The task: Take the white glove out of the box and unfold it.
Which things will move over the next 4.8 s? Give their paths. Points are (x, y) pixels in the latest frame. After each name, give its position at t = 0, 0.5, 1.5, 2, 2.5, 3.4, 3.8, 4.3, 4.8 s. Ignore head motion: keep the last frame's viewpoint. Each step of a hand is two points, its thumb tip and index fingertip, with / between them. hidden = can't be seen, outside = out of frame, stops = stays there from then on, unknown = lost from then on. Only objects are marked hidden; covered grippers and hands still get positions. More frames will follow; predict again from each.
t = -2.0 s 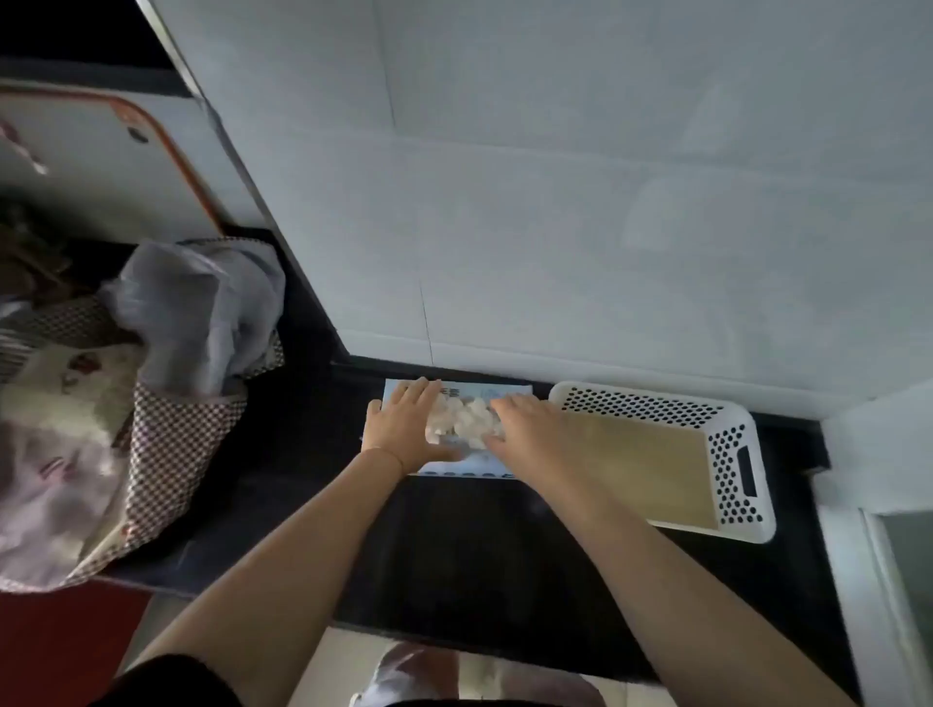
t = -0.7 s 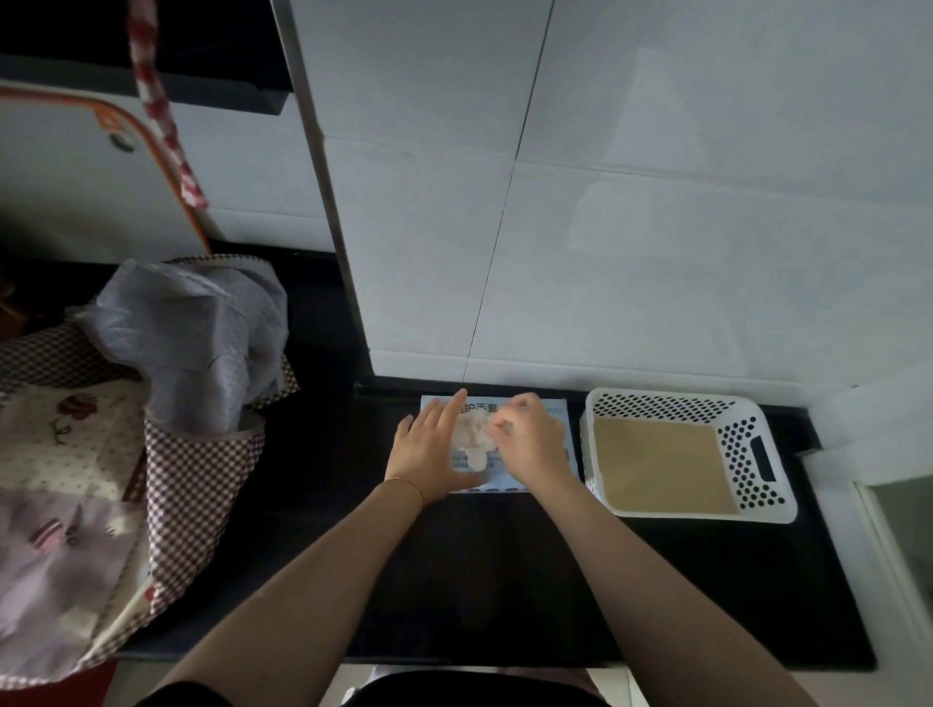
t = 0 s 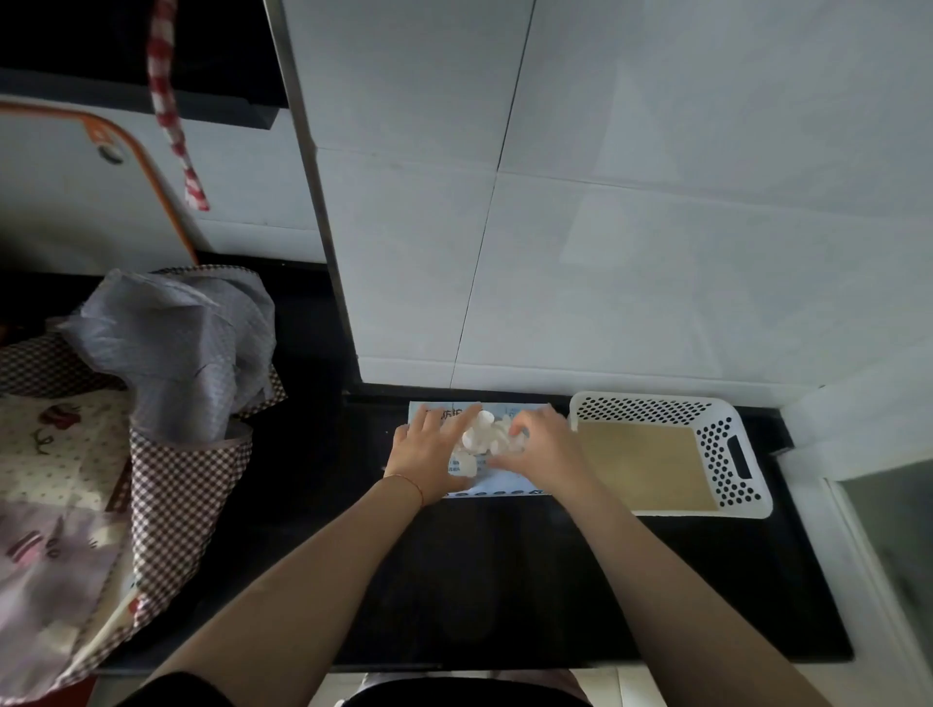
white disposable glove: (499, 434) (524, 411) (519, 401) (554, 385) (535, 404) (552, 410) (560, 401) (612, 407) (617, 461)
left hand: (479, 472)/(473, 404) (484, 474)/(486, 398) (468, 360)/(468, 371) (569, 386)/(541, 370) (533, 340)/(533, 350) (551, 329)/(548, 341) (561, 359)/(550, 364) (557, 386)/(556, 407) (579, 415)/(581, 421)
right hand: (489, 454)/(511, 438) (550, 371)/(542, 375) (592, 326)/(582, 337) (624, 278)/(611, 287) (520, 367)/(559, 314) (546, 349)/(559, 337) (603, 310)/(600, 321) (680, 350)/(676, 353) (672, 444)/(662, 436)

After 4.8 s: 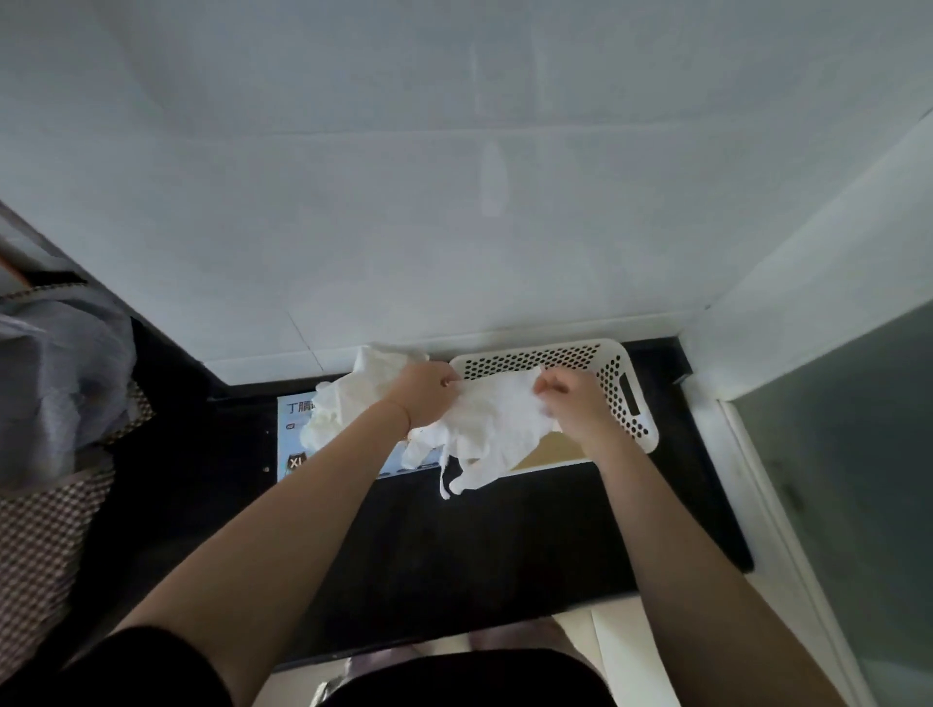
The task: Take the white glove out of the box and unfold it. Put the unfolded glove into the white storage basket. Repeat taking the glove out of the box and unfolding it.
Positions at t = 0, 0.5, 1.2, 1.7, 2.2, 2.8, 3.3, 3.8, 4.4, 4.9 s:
white disposable glove: (488, 423) (536, 421) (543, 417) (546, 418) (548, 417) (531, 422) stops
white disposable glove: (364, 383) (364, 383) (364, 383) (364, 383) (364, 383) (364, 383) (393, 395) (375, 358) (363, 351) (400, 404)
left hand: (448, 382)/(456, 386) (493, 384)/(511, 386) (486, 414)/(490, 404) (497, 432)/(489, 428) (550, 456)/(528, 392) (530, 391)/(512, 376) (353, 378)/(349, 375) (322, 311)/(329, 309) (311, 311)/(311, 300) (382, 373)/(391, 358)
right hand: (543, 395)/(529, 389) (587, 404)/(558, 386) (595, 404)/(577, 386) (594, 406)/(583, 394) (573, 419)/(560, 393) (565, 390)/(555, 371) (433, 402)/(426, 397) (404, 352)/(403, 354) (357, 376)/(370, 353) (371, 342)/(387, 341)

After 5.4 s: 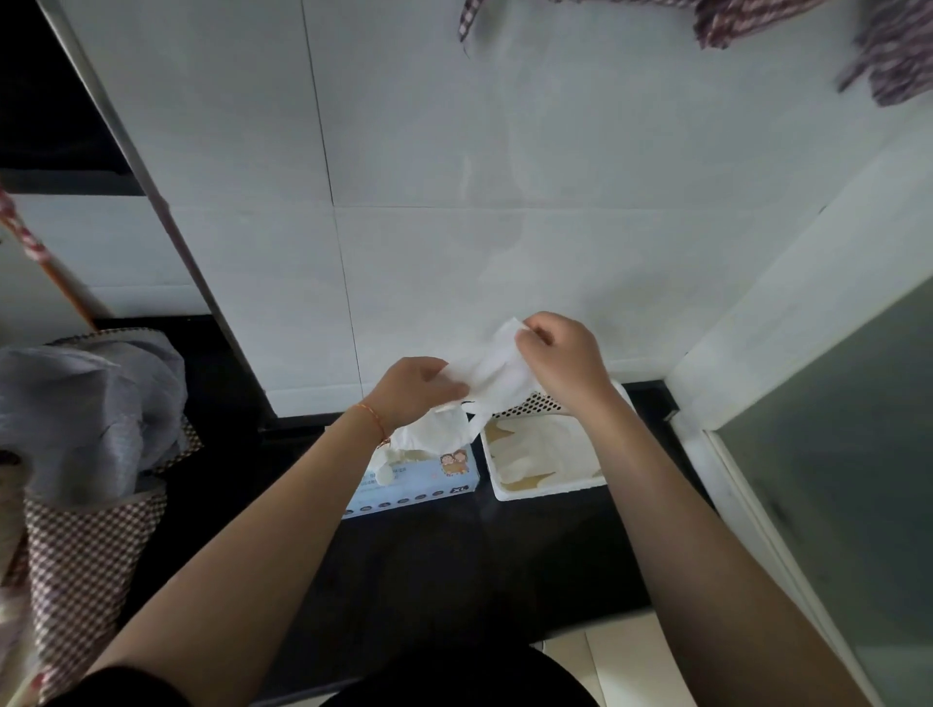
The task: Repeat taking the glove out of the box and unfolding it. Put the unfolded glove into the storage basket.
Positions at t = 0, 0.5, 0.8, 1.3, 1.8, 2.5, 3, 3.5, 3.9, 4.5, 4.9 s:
white disposable glove: (484, 382) (511, 447) (533, 457) (554, 452) (562, 445) (549, 455) stops
white disposable glove: hidden (403, 436) (403, 436) (403, 436) (403, 436) (439, 421) (443, 373) (442, 391) (469, 412) (493, 402) (485, 421)
left hand: (467, 388)/(446, 401) (491, 419)/(490, 422) (518, 412)/(517, 420) (515, 411)/(519, 406) (544, 460)/(528, 428) (428, 397)/(425, 409) (431, 335)/(437, 343) (425, 353)/(436, 358) (434, 411)/(419, 407) (478, 409)/(463, 407) (479, 383)/(473, 397)
right hand: (529, 337)/(540, 355) (568, 416)/(558, 406) (592, 440)/(569, 427) (604, 440)/(579, 419) (607, 432)/(592, 425) (491, 408)/(479, 412) (469, 370)/(473, 367) (467, 393)/(480, 389) (497, 378)/(489, 370) (498, 345)/(481, 349) (539, 346)/(545, 335)

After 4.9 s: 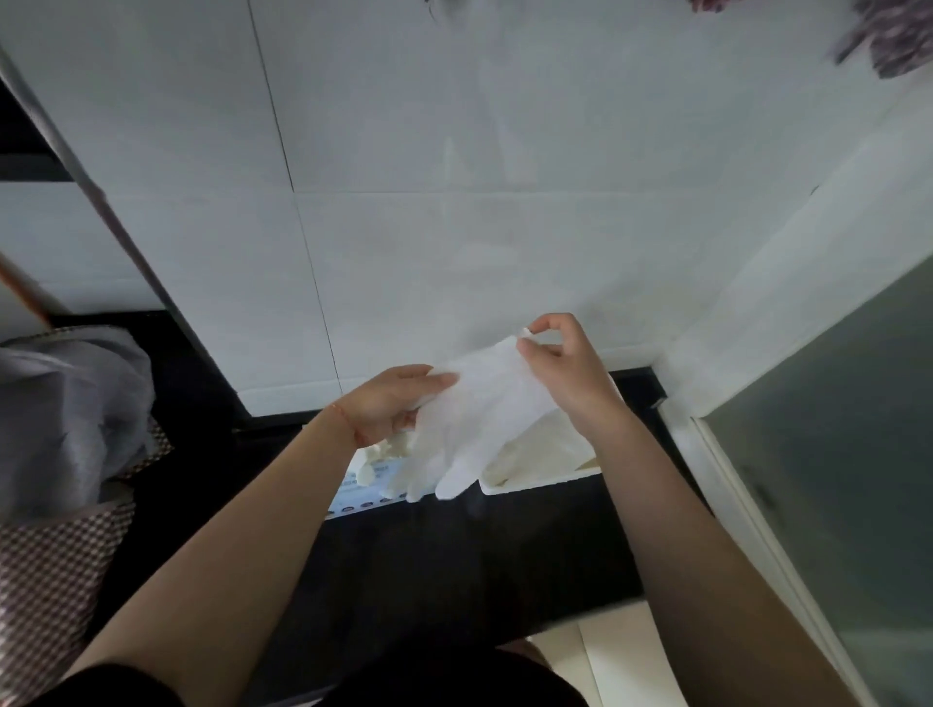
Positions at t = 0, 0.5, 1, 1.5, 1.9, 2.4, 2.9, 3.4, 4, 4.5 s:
white disposable glove: (469, 415) (503, 441) (529, 451) (538, 445) (551, 440) stops
bunch of white gloves: (372, 462) (372, 462) (372, 462) (372, 462) (372, 462) (372, 462) (384, 447) (367, 445) (376, 444) (356, 452)
left hand: (460, 380)/(456, 393) (491, 399)/(491, 398) (517, 406)/(508, 402) (526, 453)/(513, 419) (457, 415)/(454, 401) (364, 416)/(361, 430) (385, 419)/(383, 429) (352, 460)/(342, 410) (361, 491)/(337, 406) (364, 488)/(340, 406)
right hand: (523, 340)/(529, 328) (563, 414)/(569, 400) (586, 428)/(568, 419) (593, 434)/(577, 398) (500, 408)/(494, 403) (429, 430)/(421, 424) (394, 474)/(390, 422) (390, 434)/(391, 430) (409, 435)/(400, 435) (353, 436)/(345, 429)

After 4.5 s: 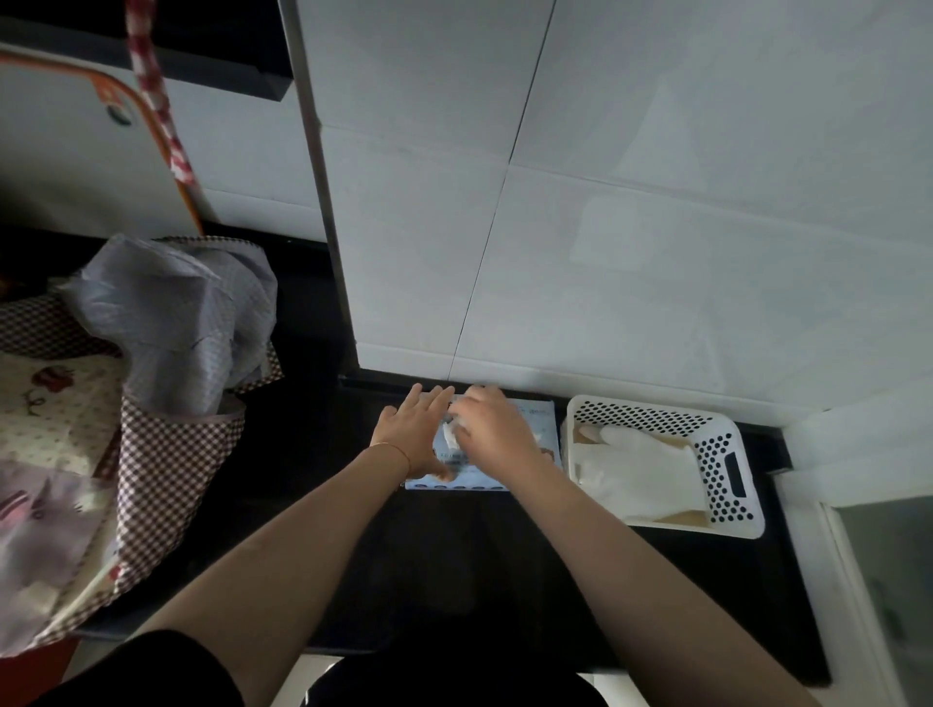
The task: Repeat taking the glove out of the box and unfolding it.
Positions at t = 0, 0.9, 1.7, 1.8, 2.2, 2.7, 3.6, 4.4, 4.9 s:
bunch of white gloves: (456, 436) (462, 421) (472, 435) (471, 431) (487, 432) (469, 431) (495, 446) (501, 467) (501, 467)
left hand: (453, 472)/(448, 382) (452, 475)/(445, 387) (451, 472)/(448, 393) (454, 471)/(446, 394) (461, 467)/(444, 393) (463, 469)/(438, 389) (477, 419)/(461, 386) (489, 406)/(480, 383) (494, 407)/(490, 395)
right hand: (459, 419)/(451, 409) (455, 427)/(455, 417) (486, 439)/(477, 433) (505, 428)/(498, 439) (508, 386)/(502, 388) (469, 397)/(492, 397) (521, 432)/(521, 425) (526, 374)/(524, 395) (520, 404)/(520, 413)

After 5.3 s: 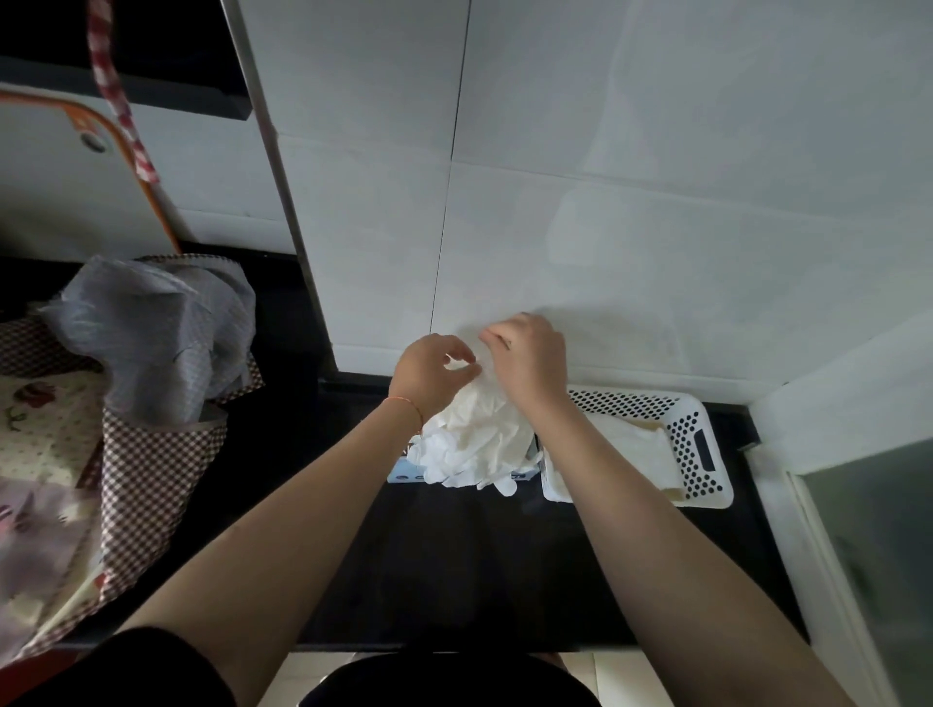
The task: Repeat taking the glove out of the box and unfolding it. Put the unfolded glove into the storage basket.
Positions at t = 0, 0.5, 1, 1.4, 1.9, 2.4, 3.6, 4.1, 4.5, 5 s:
white disposable glove: (481, 382) (483, 403) (477, 332) (466, 357) (559, 365) (581, 384) (619, 451) (634, 450) (638, 447) (644, 449)
left hand: (477, 366)/(472, 360) (466, 394)/(465, 394) (467, 347)/(445, 355) (461, 350)/(453, 348) (494, 397)/(488, 364) (572, 369)/(565, 361) (604, 414)/(592, 417) (579, 432)/(595, 416) (593, 434)/(600, 409) (519, 435)/(504, 398)
right hand: (490, 332)/(495, 358) (501, 404)/(506, 398) (483, 295)/(487, 312) (476, 353)/(482, 345) (565, 313)/(576, 334) (633, 305)/(643, 330) (670, 447)/(646, 434) (667, 455)/(653, 448) (662, 439)/(653, 435) (526, 412)/(529, 388)

